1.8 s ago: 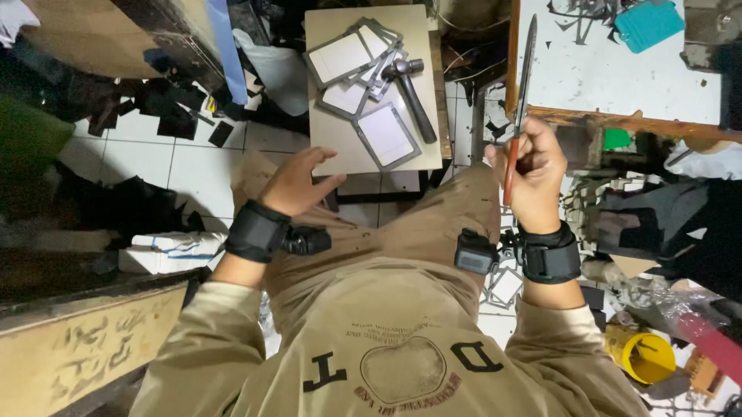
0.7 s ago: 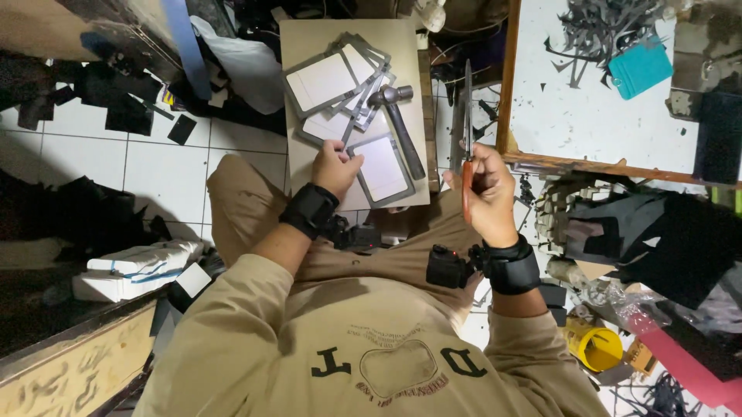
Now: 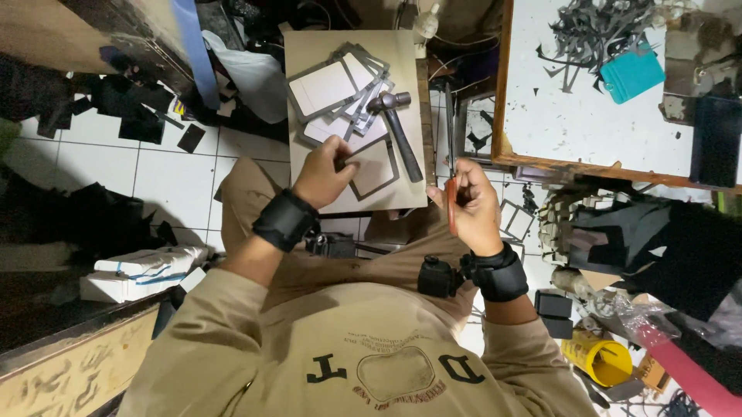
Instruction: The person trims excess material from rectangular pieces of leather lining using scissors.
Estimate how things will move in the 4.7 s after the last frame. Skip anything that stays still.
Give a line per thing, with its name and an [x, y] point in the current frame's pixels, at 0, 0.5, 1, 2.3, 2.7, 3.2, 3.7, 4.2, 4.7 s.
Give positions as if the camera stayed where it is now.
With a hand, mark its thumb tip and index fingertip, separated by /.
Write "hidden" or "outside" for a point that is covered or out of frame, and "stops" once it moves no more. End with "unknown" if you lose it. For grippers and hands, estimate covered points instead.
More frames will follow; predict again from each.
orange-handled scissors: [451, 180] [409, 164] [400, 192] [405, 199] [411, 202] [413, 168] [395, 184] [395, 186] [405, 190]
white lining piece with gray border: [372, 168] [361, 184] [349, 189] [340, 183] [337, 184] [358, 168] [337, 156] [338, 158] [337, 148]
left hand: [359, 164]/[348, 155] [357, 182]/[352, 168] [342, 185]/[341, 169] [335, 176]/[326, 171] [338, 177]/[340, 165] [307, 186]/[311, 166] [315, 181]/[320, 175] [317, 182]/[323, 173] [316, 171]/[322, 170]
right hand: [429, 191]/[448, 165] [384, 181]/[396, 161] [393, 216]/[405, 182] [396, 213]/[393, 205] [402, 213]/[400, 210] [387, 176]/[391, 163] [389, 198]/[386, 165] [391, 201]/[383, 167] [397, 195]/[389, 192]

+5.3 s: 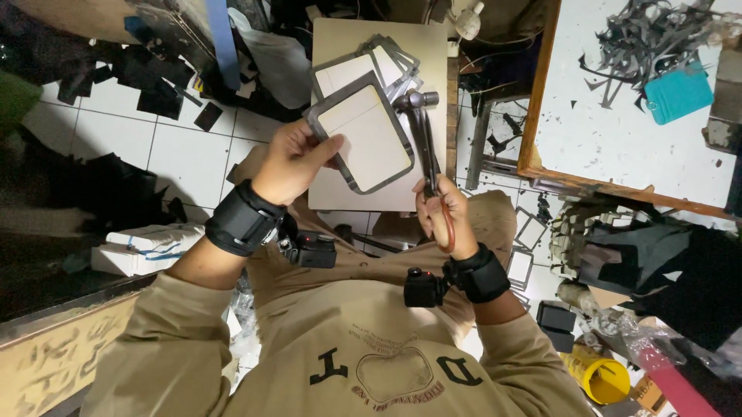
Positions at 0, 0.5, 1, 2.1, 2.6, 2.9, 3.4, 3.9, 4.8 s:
orange-handled scissors: [434, 185] [423, 175] [422, 178] [426, 193] [426, 195] [426, 191] [425, 205] [421, 194] [421, 197]
white lining piece with gray border: [363, 134] [376, 161] [376, 167] [361, 161] [359, 150] [359, 139] [351, 135] [365, 151] [359, 146]
left hand: [338, 140]/[346, 131] [359, 153]/[363, 153] [360, 157]/[361, 161] [355, 147]/[346, 152] [355, 131]/[348, 129] [355, 139]/[354, 124] [347, 132]/[345, 118] [360, 148]/[359, 130] [351, 140]/[350, 123]
right hand: [426, 190]/[416, 189] [423, 185]/[419, 165] [417, 190]/[413, 164] [425, 207]/[412, 197] [421, 203]/[411, 201] [427, 203]/[411, 199] [435, 215]/[404, 208] [421, 206]/[404, 197] [431, 215]/[402, 204]

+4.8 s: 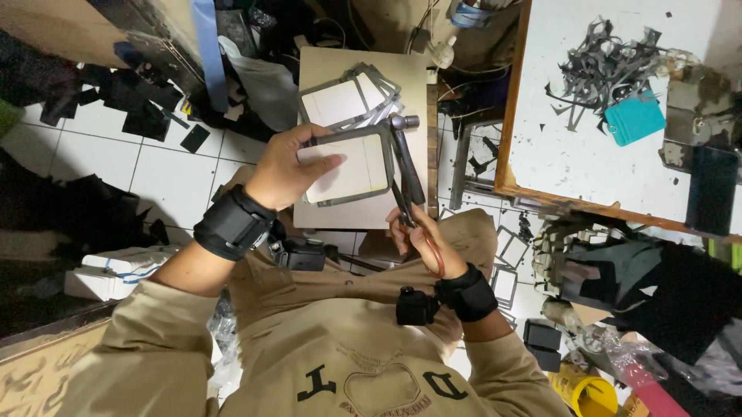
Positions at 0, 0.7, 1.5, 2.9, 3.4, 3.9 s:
orange-handled scissors: [407, 214] [411, 205] [409, 208] [414, 213] [432, 211] [527, 230]
white lining piece with gray border: [347, 166] [353, 173] [367, 195] [320, 205] [349, 188] [349, 188]
thin gray leather trimming: hidden hidden hidden hidden [411, 184] [553, 126]
left hand: [339, 161]/[338, 144] [340, 167]/[343, 148] [357, 189]/[359, 171] [325, 192]/[326, 148] [416, 186]/[421, 179] [565, 128]/[561, 126]
right hand: [416, 231]/[388, 221] [412, 215]/[391, 204] [405, 216]/[400, 182] [412, 224]/[403, 225] [451, 224]/[413, 222] [557, 248]/[498, 228]

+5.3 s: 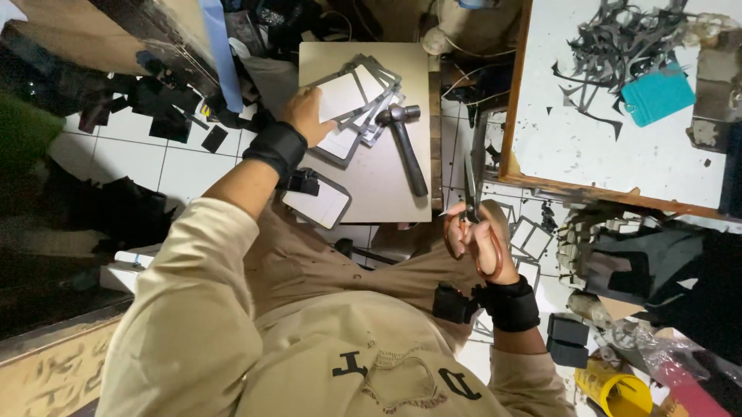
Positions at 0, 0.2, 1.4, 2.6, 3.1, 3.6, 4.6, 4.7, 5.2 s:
orange-handled scissors: [472, 211] [451, 211] [416, 188] [426, 203] [423, 169] [411, 188] [423, 197] [421, 198] [418, 202]
white lining piece with gray border: [336, 97] [336, 101] [374, 170] [357, 176] [368, 162] [353, 162] [354, 158] [350, 152] [344, 142]
left hand: [333, 123]/[320, 95] [335, 120]/[316, 74] [360, 182]/[363, 173] [347, 173]/[350, 164] [348, 189]/[352, 167] [339, 177]/[344, 170] [337, 175]/[342, 167] [334, 167]/[338, 162] [325, 146]/[331, 134]
right hand: [486, 224]/[449, 212] [462, 220]/[434, 211] [410, 198]/[416, 167] [423, 208]/[410, 207] [401, 176]/[403, 169] [407, 200]/[394, 175] [416, 207]/[407, 196] [419, 211]/[406, 198] [413, 214]/[403, 208]

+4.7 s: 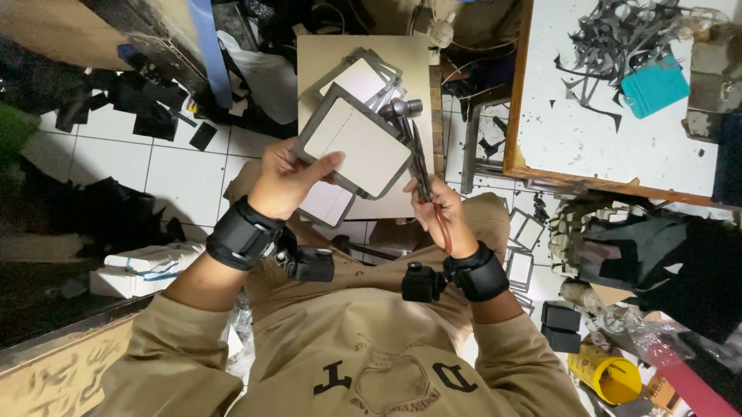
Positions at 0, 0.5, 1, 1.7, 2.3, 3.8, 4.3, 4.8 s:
orange-handled scissors: [424, 189] [420, 194] [423, 174] [411, 185] [424, 188] [423, 221] [414, 197] [415, 194]
white lining piece with gray border: [354, 142] [348, 133] [373, 165] [369, 169] [367, 164] [337, 149] [360, 161] [360, 160]
left hand: [335, 159]/[339, 153] [327, 137]/[333, 125] [371, 172]/[375, 150] [365, 175]/[367, 155] [357, 169]/[359, 154] [329, 130]/[325, 116] [351, 147]/[344, 130] [350, 147]/[345, 130]
right hand: [423, 202]/[407, 190] [417, 205]/[404, 200] [396, 184]/[406, 169] [410, 195]/[409, 159] [415, 194]/[408, 191] [444, 238]/[406, 230] [414, 215]/[395, 198] [414, 212]/[399, 199]

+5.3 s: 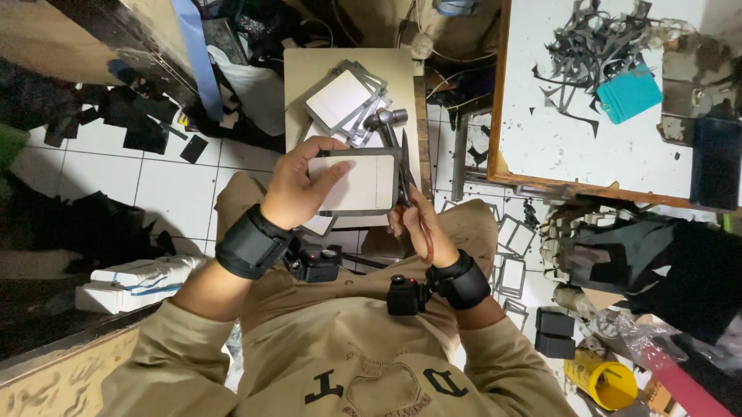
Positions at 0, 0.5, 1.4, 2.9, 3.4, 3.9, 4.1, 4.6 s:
orange-handled scissors: [407, 195] [409, 206] [414, 217] [430, 202] [422, 194] [420, 190] [419, 192] [416, 175]
white lining piece with gray border: [354, 182] [350, 192] [311, 204] [313, 193] stops
white lining piece with gray border: [339, 100] [339, 100] [339, 100] [341, 95] [346, 101] [348, 103] [349, 105] [365, 143]
left hand: [347, 166]/[344, 149] [347, 175]/[348, 159] [317, 194]/[316, 176] [341, 110]/[322, 82] [341, 118]/[318, 81] [341, 118]/[321, 86] [343, 119]/[322, 87] [347, 157]/[348, 150]
right hand: [408, 211]/[392, 185] [411, 221]/[397, 214] [415, 227]/[402, 226] [450, 200]/[408, 207] [440, 192]/[403, 200] [431, 192]/[402, 198] [429, 193]/[402, 197] [424, 182]/[397, 172]

